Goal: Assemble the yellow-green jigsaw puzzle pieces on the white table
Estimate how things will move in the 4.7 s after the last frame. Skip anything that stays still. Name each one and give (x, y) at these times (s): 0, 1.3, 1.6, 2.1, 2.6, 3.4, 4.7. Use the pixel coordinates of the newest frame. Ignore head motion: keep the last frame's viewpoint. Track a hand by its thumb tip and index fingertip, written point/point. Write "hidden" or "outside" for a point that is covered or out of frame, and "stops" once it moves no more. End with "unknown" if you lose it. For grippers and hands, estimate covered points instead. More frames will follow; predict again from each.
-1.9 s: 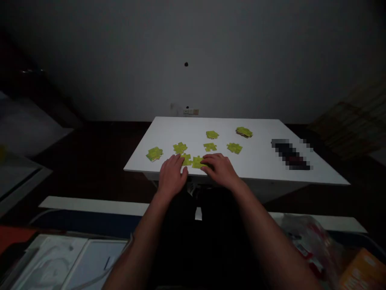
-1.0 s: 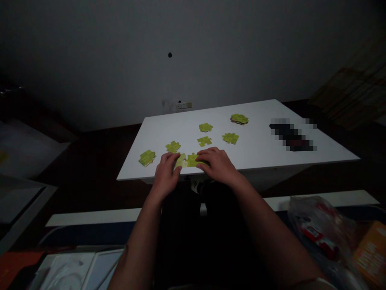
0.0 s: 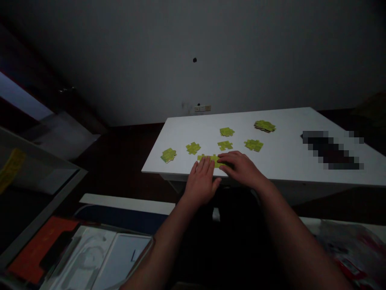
stack of yellow-green jigsaw pieces: (168, 155) (171, 153) (175, 153) (178, 156) (178, 156) (232, 165) (232, 157)
left hand: (219, 178)/(214, 161) (174, 156)/(170, 151) (177, 158)/(173, 148) (179, 161)/(178, 149) (181, 162)/(179, 151) (236, 172)/(238, 154) (237, 159)/(233, 145)
right hand: (221, 165)/(216, 162) (243, 173)/(237, 161) (243, 172)/(237, 161) (242, 173)/(237, 161) (242, 173)/(237, 161) (237, 166)/(236, 161) (255, 151)/(249, 146)

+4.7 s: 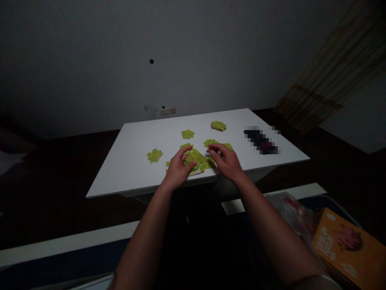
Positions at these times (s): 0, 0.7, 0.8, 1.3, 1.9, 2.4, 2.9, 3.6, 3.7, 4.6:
stack of yellow-green jigsaw pieces: (192, 160) (188, 163) (188, 164) (178, 163) (155, 170) (155, 169) (149, 172) (175, 164) (175, 160) (169, 160)
yellow-green jigsaw piece: (202, 164) (201, 159) (201, 160) (192, 162) (166, 169) (163, 169) (160, 171) (168, 173) stops
left hand: (197, 162)/(193, 148) (194, 158)/(192, 152) (194, 159)/(193, 153) (183, 157)/(182, 153) (160, 165)/(162, 164) (159, 164)/(163, 164) (155, 170)/(157, 163) (174, 155)/(170, 148) (169, 154)/(171, 151) (174, 168)/(172, 151)
right hand: (210, 152)/(206, 147) (205, 161)/(204, 148) (205, 161)/(203, 149) (204, 159)/(204, 155) (170, 174)/(165, 166) (171, 173)/(168, 164) (170, 174)/(167, 172) (177, 163)/(175, 154) (178, 161)/(177, 153) (174, 167)/(172, 158)

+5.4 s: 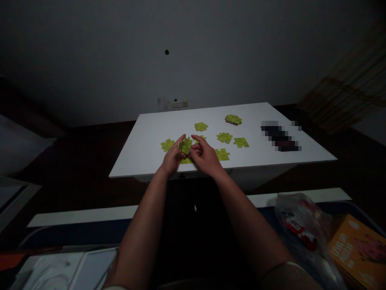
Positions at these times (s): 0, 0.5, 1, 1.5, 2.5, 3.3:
stack of yellow-green jigsaw pieces: (186, 147) (180, 150) (179, 152) (178, 151) (180, 145) (182, 145)
yellow-green jigsaw piece: hidden hidden (191, 146) (194, 146) (197, 145) (240, 147)
left hand: (184, 149)/(187, 136) (176, 142)/(183, 142) (174, 139)/(182, 145) (183, 153)/(184, 143) (183, 145)/(182, 143) (184, 147)/(183, 147)
right hand: (190, 151)/(188, 137) (191, 151)/(189, 148) (196, 149)/(192, 138) (198, 149)/(197, 139) (202, 147)/(200, 137) (244, 146)/(243, 139)

